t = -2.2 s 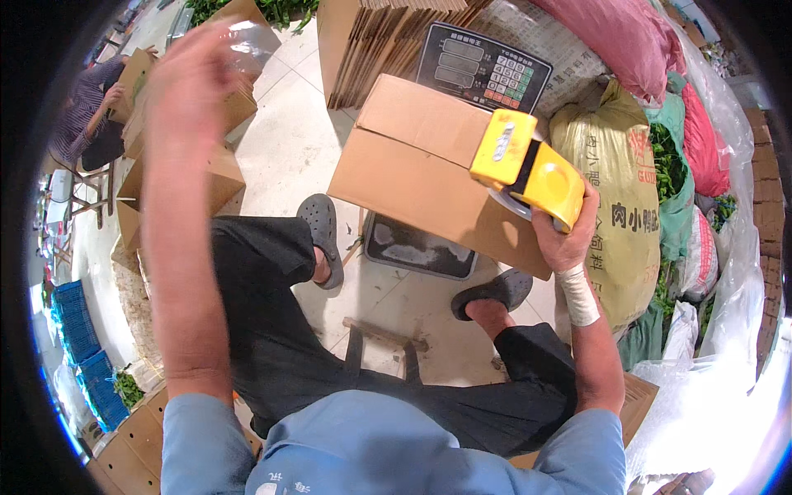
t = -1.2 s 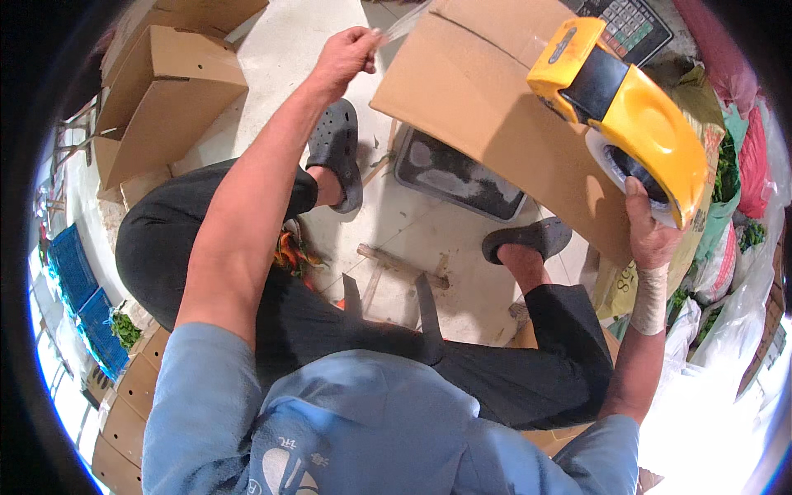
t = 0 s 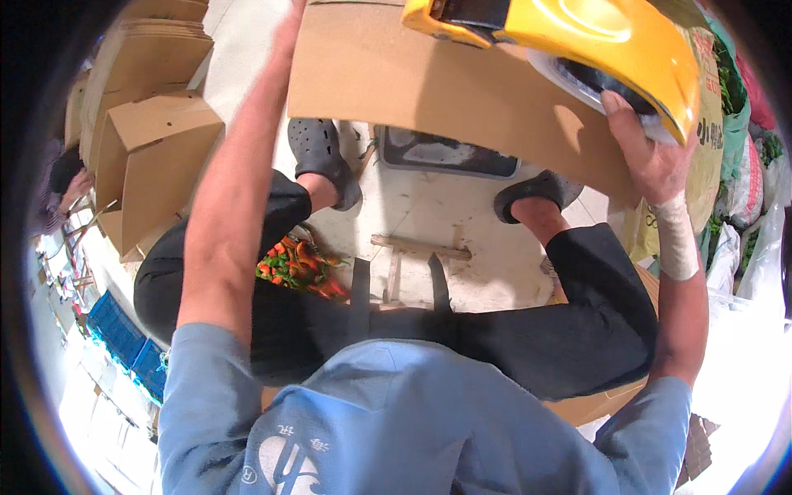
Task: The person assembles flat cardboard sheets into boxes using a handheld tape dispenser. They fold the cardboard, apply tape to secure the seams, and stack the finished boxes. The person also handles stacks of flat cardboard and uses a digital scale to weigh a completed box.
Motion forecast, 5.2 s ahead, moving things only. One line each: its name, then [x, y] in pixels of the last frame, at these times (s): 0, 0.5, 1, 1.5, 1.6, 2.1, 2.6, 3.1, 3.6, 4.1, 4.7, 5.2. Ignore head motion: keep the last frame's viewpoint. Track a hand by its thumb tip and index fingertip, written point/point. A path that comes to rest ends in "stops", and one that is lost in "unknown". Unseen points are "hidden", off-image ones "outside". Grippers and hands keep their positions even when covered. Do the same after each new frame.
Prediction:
yellow tape dispenser: [582, 52] [584, 39] [729, 183] [653, 146] [642, 141] [644, 136] [555, 107] [574, 140] [587, 214] [571, 237] stops
assembled cardboard box: [445, 87] [471, 57] [519, 52] [541, 61] [542, 62] [513, 44] [606, 96] [584, 74] [563, 60] [499, 41] [490, 62] [506, 114]
left hand: outside [369, 63]/outside [359, 47]/outside [408, 51]/outside [510, 83]/outside [637, 170]/[672, 99] [642, 140]/[663, 90] [631, 97]/[657, 85] outside outside [358, 22]/[387, 25] [368, 71]/[382, 75]
right hand: [610, 104]/[623, 82] [608, 98]/[649, 50] [727, 208]/[751, 173] [635, 161]/[661, 145] [615, 151]/[641, 134] [610, 142]/[624, 109] [556, 119]/[559, 110] [564, 149]/[568, 140] [570, 217]/[577, 209] [671, 99]/[638, 78] [581, 126]/[557, 111] [607, 149]/[586, 137]

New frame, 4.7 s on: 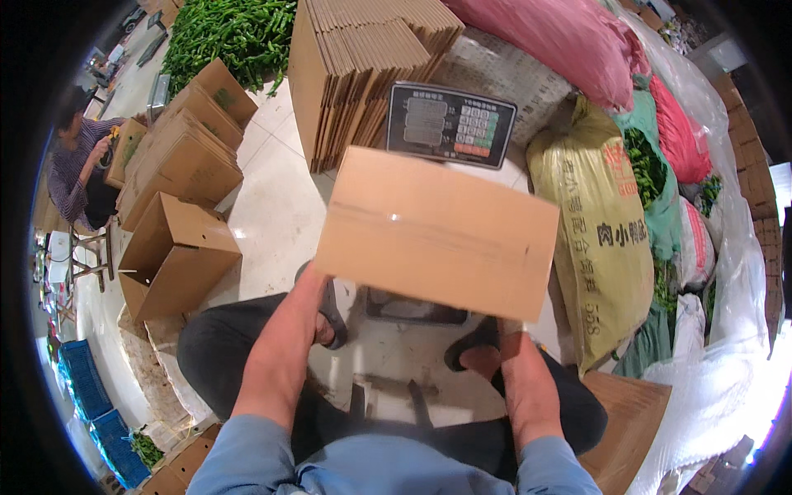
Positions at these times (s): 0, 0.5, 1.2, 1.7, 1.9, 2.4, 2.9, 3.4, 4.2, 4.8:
assembled cardboard box: [437, 233] [451, 272] [408, 239] [376, 202] [364, 194] [375, 193] [382, 183] [381, 178] [378, 191] [388, 202]
flat cardboard bundle with yellow strap: [619, 433] [619, 433] [619, 433] [619, 433] [619, 433] [619, 433] [577, 456] [579, 454] [580, 453] [574, 475]
left hand: [348, 206]/[367, 208] [354, 245]/[362, 246] [314, 227]/[331, 227] [265, 129]/[266, 134] [270, 122]/[275, 131] [294, 146]/[292, 150] [313, 136]/[307, 136] [300, 130]/[290, 131] [307, 121]/[305, 107] [316, 135]/[311, 112]
right hand: [510, 267]/[492, 260] [535, 279]/[518, 274] [523, 274]/[525, 274] [548, 391]/[550, 390] [515, 390]/[515, 389] [617, 414]/[620, 414] [610, 453]/[609, 454] [615, 457]/[612, 451] [614, 456]/[610, 458] outside

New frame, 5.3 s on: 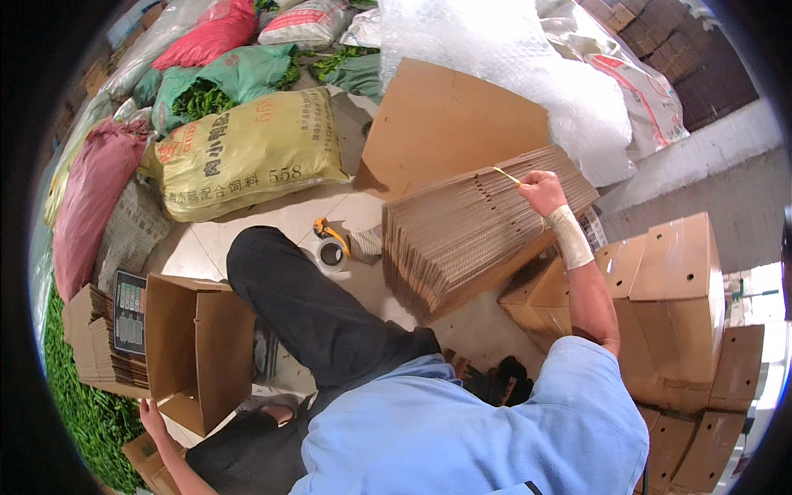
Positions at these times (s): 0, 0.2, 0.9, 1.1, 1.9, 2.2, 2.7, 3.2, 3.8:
assembled cardboard box: [198, 350] [194, 351] [193, 350] [199, 348] [202, 361] [203, 362] [205, 382] [207, 389] [210, 370]
flat cardboard bundle with yellow strap: [476, 233] [487, 242] [514, 283] [502, 276] stops
loose stack of flat cardboard sheets: [448, 127] [448, 127] [448, 127] [448, 127] [448, 127] [448, 127] [436, 142] [436, 143] [421, 152]
left hand: [149, 397]/[142, 395] [144, 396]/[137, 394] [144, 388]/[137, 386] [146, 391]/[141, 389] [157, 412]/[149, 407] [155, 409]/[147, 405] [150, 443]/[144, 443] [165, 465]/[159, 462] [159, 434]/[156, 432]
right hand: [519, 188]/[521, 190] [522, 210]/[523, 208] [562, 272]/[562, 271] [566, 258]/[570, 251] [464, 352]/[448, 344] [439, 309]/[438, 301] [456, 86]/[471, 78] [451, 86]/[472, 80] [455, 152]/[450, 100]

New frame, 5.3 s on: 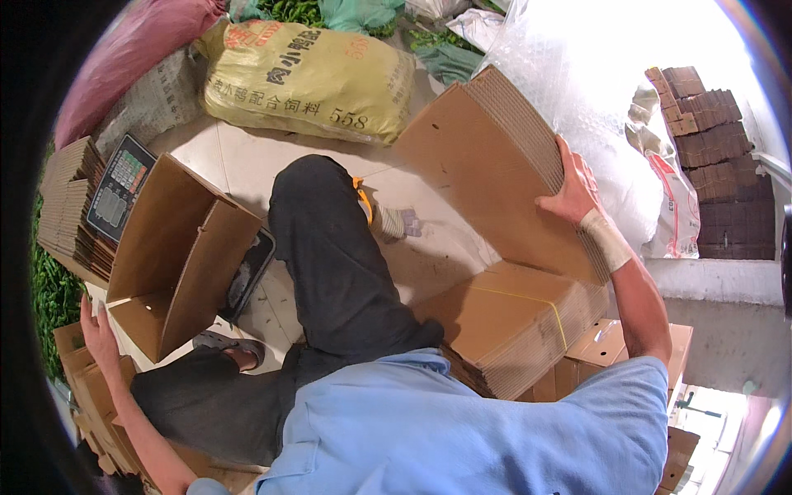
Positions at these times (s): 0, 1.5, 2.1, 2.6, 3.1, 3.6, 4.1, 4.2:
assembled cardboard box: [179, 254] [151, 290] [138, 298] hidden [167, 474] [195, 464] [183, 462] [183, 462]
loose stack of flat cardboard sheets: [501, 173] [478, 206] [485, 200] [499, 172] [478, 151] [481, 140] [489, 191] [466, 200]
left hand: [97, 306]/[86, 295] [199, 356]/[185, 334] [173, 347]/[170, 338] unknown
right hand: [544, 199]/[562, 135] [518, 208]/[519, 153] [521, 194]/[522, 145] [518, 168]/[512, 131] [491, 168]/[486, 132] [502, 164]/[495, 131] [514, 185]/[509, 143] [511, 195]/[517, 145]

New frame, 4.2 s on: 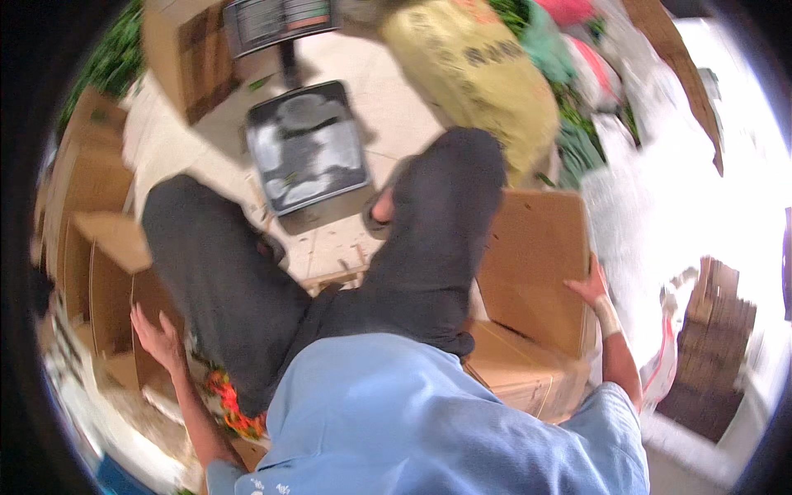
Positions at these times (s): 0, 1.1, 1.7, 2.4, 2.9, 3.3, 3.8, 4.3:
loose stack of flat cardboard sheets: [535, 266] [535, 265] [638, 173] [236, 177] [253, 213] [267, 190] [276, 157] [304, 171]
left hand: [156, 310]/[136, 300] [142, 118]/[144, 107] [476, 189]/[481, 157] [234, 137]/[277, 109] [181, 169]/[218, 141] [169, 168]/[204, 141] [225, 116]/[258, 113] [238, 97]/[247, 99]
right hand: [571, 287]/[598, 254] [565, 306]/[598, 266] [693, 234]/[725, 166] [306, 289]/[247, 255] [189, 278]/[168, 228] [188, 221]/[179, 165] [253, 162]/[304, 69] [341, 133]/[339, 121]

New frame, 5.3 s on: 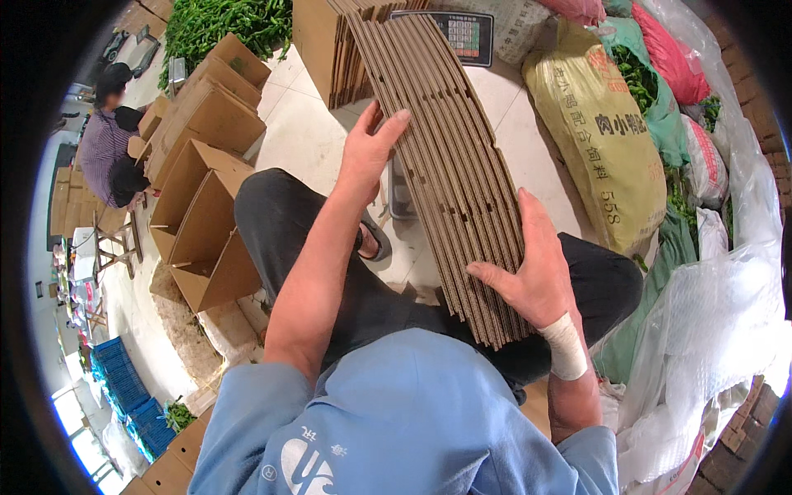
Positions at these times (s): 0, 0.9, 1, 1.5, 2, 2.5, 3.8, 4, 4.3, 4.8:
loose stack of flat cardboard sheets: [445, 179] [442, 179] [439, 182] [447, 181] [459, 196] [460, 194] [449, 186] [454, 185] [454, 176] [449, 196]
left hand: [404, 109]/[391, 101] [395, 117]/[379, 105] [394, 115]/[378, 104] [433, 129]/[390, 93] [393, 139]/[358, 104] [381, 143]/[349, 109] [375, 142]/[354, 104] [386, 139]/[401, 100] [411, 134]/[447, 114] [361, 163]/[349, 145]
right hand: [475, 267]/[527, 189] [466, 254]/[518, 185] [472, 244]/[517, 185] [478, 239]/[517, 185] [537, 215]/[556, 173] [554, 210]/[571, 170] [531, 207]/[562, 171] [509, 217]/[556, 173] [476, 228]/[530, 180] [532, 222]/[561, 172]

